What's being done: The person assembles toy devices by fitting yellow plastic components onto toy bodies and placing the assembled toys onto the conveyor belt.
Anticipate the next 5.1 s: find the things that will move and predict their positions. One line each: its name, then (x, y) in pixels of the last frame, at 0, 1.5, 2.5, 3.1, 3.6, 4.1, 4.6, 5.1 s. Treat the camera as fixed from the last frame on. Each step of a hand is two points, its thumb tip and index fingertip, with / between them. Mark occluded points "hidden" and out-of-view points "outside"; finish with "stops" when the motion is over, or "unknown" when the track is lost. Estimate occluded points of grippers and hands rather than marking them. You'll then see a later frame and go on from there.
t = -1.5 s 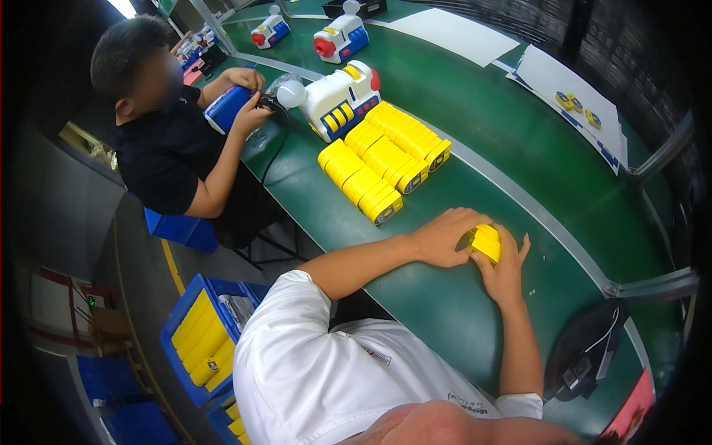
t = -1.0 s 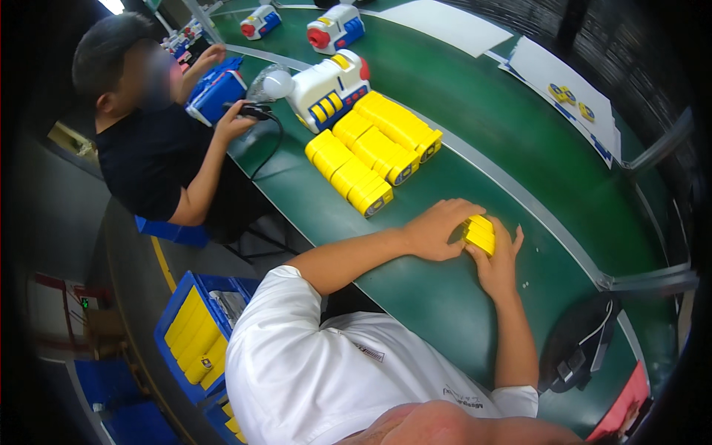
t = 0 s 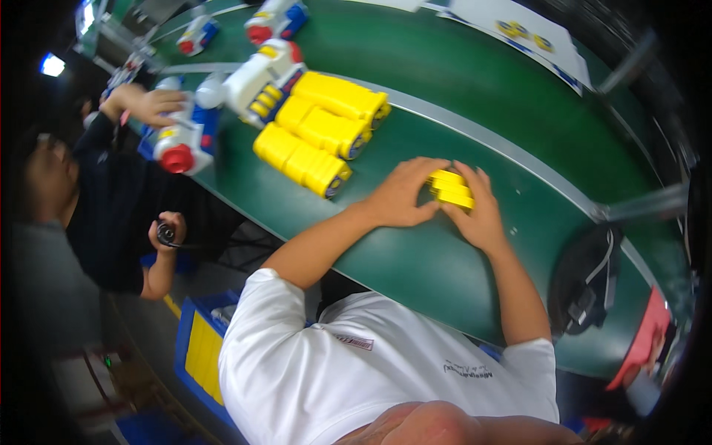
white and blue toy projector with bulb: (184, 133) (202, 150) (290, 37) (495, 158) (503, 167) (492, 157) (482, 147) (492, 153)
stack of three yellow plastic cartridges: (451, 189) (444, 178) (456, 163) (494, 197) (484, 196) (486, 203) (482, 203) (493, 211)
left hand: (433, 205)/(444, 163) (197, 142)/(198, 110) (290, 28)/(270, 11) (490, 153)/(480, 129) (437, 134)/(447, 88) (480, 181)/(460, 128) (477, 188)/(454, 131) (487, 195)/(462, 138)
right hand: (445, 205)/(456, 163) (444, 194)/(455, 162) (452, 182)/(469, 150) (487, 212)/(511, 189) (474, 212)/(504, 192) (477, 218)/(506, 195) (480, 218)/(497, 197) (491, 222)/(504, 200)

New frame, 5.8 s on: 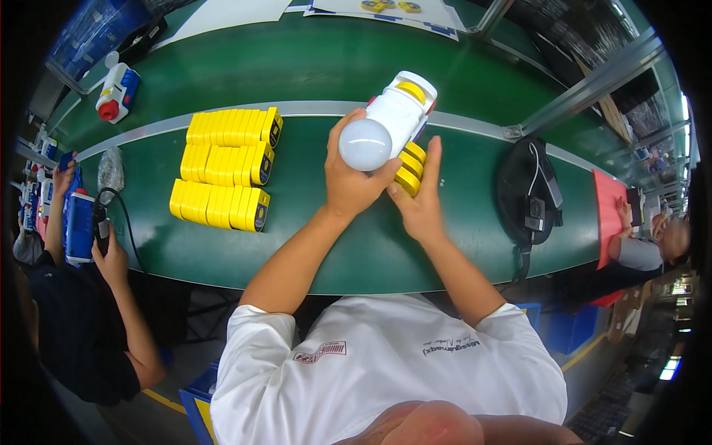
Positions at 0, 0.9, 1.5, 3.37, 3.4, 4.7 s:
white and blue toy projector with bulb: (394, 120) (380, 116) (359, 85) (281, 52) (288, 59) (598, 231)
stack of three yellow plastic cartridges: (409, 168) (390, 153) (310, 90) (220, 122) (210, 128) (543, 263)
left hand: (397, 162)/(360, 117) (370, 166)/(340, 116) (315, 92)/(350, 86) (192, 84)/(224, 66) (203, 101)/(242, 64) (578, 261)/(582, 120)
right hand: (403, 181)/(433, 142) (411, 151)/(400, 136) (410, 147)/(400, 132) (402, 129)/(412, 116) (402, 129)/(412, 116) (607, 212)/(607, 198)

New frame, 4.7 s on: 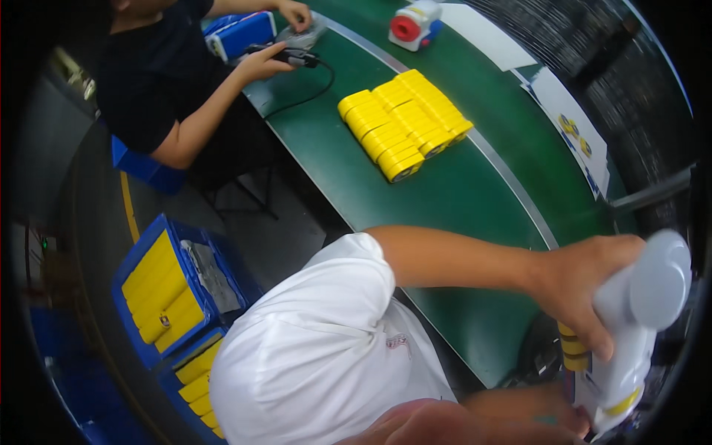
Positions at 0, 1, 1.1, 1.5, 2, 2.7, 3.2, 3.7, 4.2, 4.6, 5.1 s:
white and blue toy projector with bulb: (617, 339) (575, 268) (533, 305) (546, 209) (513, 251) (543, 90) (544, 114) (555, 49) (544, 194) (550, 188) (503, 181)
stack of three yellow plastic cartridges: (573, 345) (535, 280) (529, 273) (494, 227) (470, 278) (491, 128) (501, 144) (482, 97) (512, 218) (513, 218) (467, 179)
left hand: (598, 351)/(643, 268) (545, 263)/(549, 251) (505, 245)/(524, 244) (434, 115)/(456, 94) (474, 115)/(471, 102) (505, 120)/(503, 62) (515, 127)/(507, 63) (450, 104)/(467, 85) (521, 201)/(507, 118) (520, 197)/(506, 103) (488, 143)/(489, 139)
right hand: (592, 389)/(598, 381) (582, 342)/(602, 336) (602, 366)/(632, 323) (551, 329)/(625, 295) (534, 349)/(605, 296) (524, 232)/(554, 229) (517, 224)/(544, 220) (523, 225)/(545, 221) (525, 243)/(545, 237) (526, 244)/(545, 237) (525, 229)/(530, 218)

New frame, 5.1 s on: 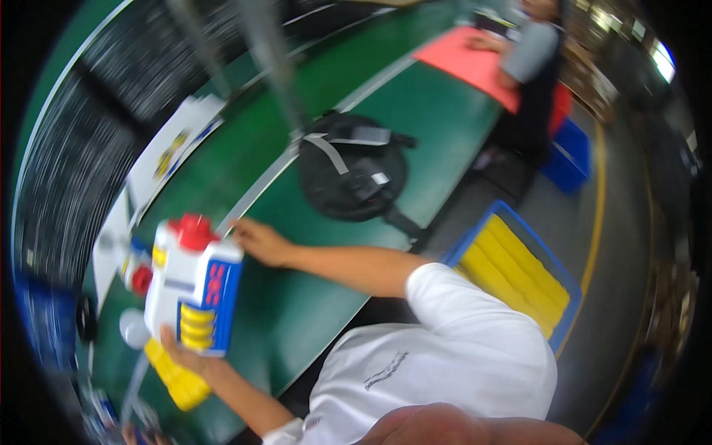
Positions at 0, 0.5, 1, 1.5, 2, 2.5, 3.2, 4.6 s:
white and blue toy projector with bulb: (192, 287) (202, 280) (190, 302) (154, 334) (146, 356) (97, 367) (136, 384) (115, 434)
stack of three yellow plastic cartridges: (197, 327) (198, 318) hidden hidden hidden (123, 353) (147, 383) hidden
left hand: (161, 326)/(166, 304) (168, 313)/(170, 290) (242, 332)/(236, 342) (238, 322)/(233, 327) (243, 324)/(235, 323) (120, 357)/(102, 364) (139, 388)/(135, 407) (227, 367)/(204, 368)
right hand: (236, 241)/(230, 229) (228, 213)/(206, 229) (238, 214)/(218, 237) (224, 287)/(214, 267) (226, 280)/(208, 256) (242, 221)/(230, 203) (216, 302)/(194, 297) (191, 338)/(167, 333)

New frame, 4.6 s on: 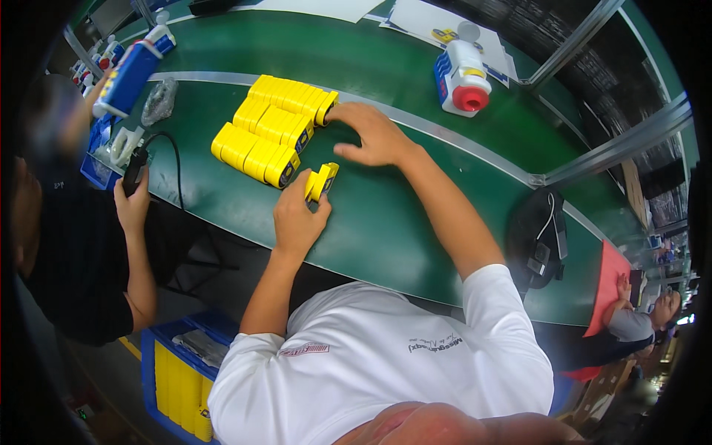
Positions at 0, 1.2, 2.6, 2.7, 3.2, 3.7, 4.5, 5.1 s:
white and blue toy projector with bulb: (462, 78) (462, 78) (435, 114) (426, 120) (410, 113) (398, 112) (386, 111) (392, 110)
stack of three yellow plastic cartridges: (322, 181) (399, 173) (437, 155) (427, 157) (423, 145) (416, 134) (412, 125) (404, 126)
left hand: (326, 199)/(312, 172) (370, 165)/(366, 131) (409, 124)/(363, 90) (407, 130)/(359, 99) (403, 119)/(354, 99) (398, 111)/(354, 103) (384, 100)/(346, 104) (389, 103)/(349, 107)
right hand: (345, 148)/(335, 117) (394, 191)/(408, 159) (434, 171)/(450, 145) (425, 171)/(440, 145) (420, 159)/(425, 133) (414, 140)/(413, 118) (404, 133)/(405, 110) (391, 139)/(403, 104)

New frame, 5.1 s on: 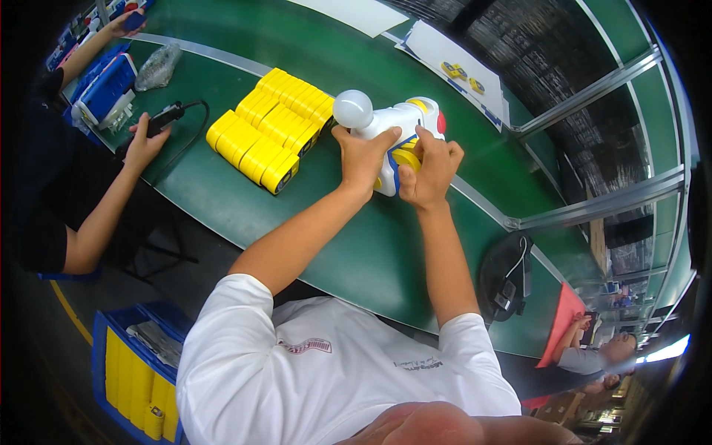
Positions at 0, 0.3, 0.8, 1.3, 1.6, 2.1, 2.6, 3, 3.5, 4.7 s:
white and blue toy projector with bulb: (400, 138) (400, 140) (424, 140) (269, 23) (237, 48) (238, 54) (232, 56) stops
stack of three yellow plastic cartridges: (408, 156) (404, 160) (410, 156) (254, 41) (226, 65) (223, 70) (233, 75) stops
left hand: (399, 130)/(355, 123) (396, 131)/(354, 122) (414, 136)/(389, 108) (253, 23)/(221, 7) (221, 48)/(193, 39) (166, 75)/(164, 71) (244, 125)/(231, 113) (335, 199)/(337, 187) (316, 201)/(317, 195) (288, 196)/(289, 177)
right hand: (398, 167)/(414, 135) (405, 181)/(443, 134) (445, 186)/(465, 168) (429, 178)/(440, 163) (421, 179)/(431, 166) (392, 170)/(412, 156) (392, 167)/(410, 153) (392, 170)/(407, 155) (384, 175)/(398, 161) (333, 160)/(325, 150)

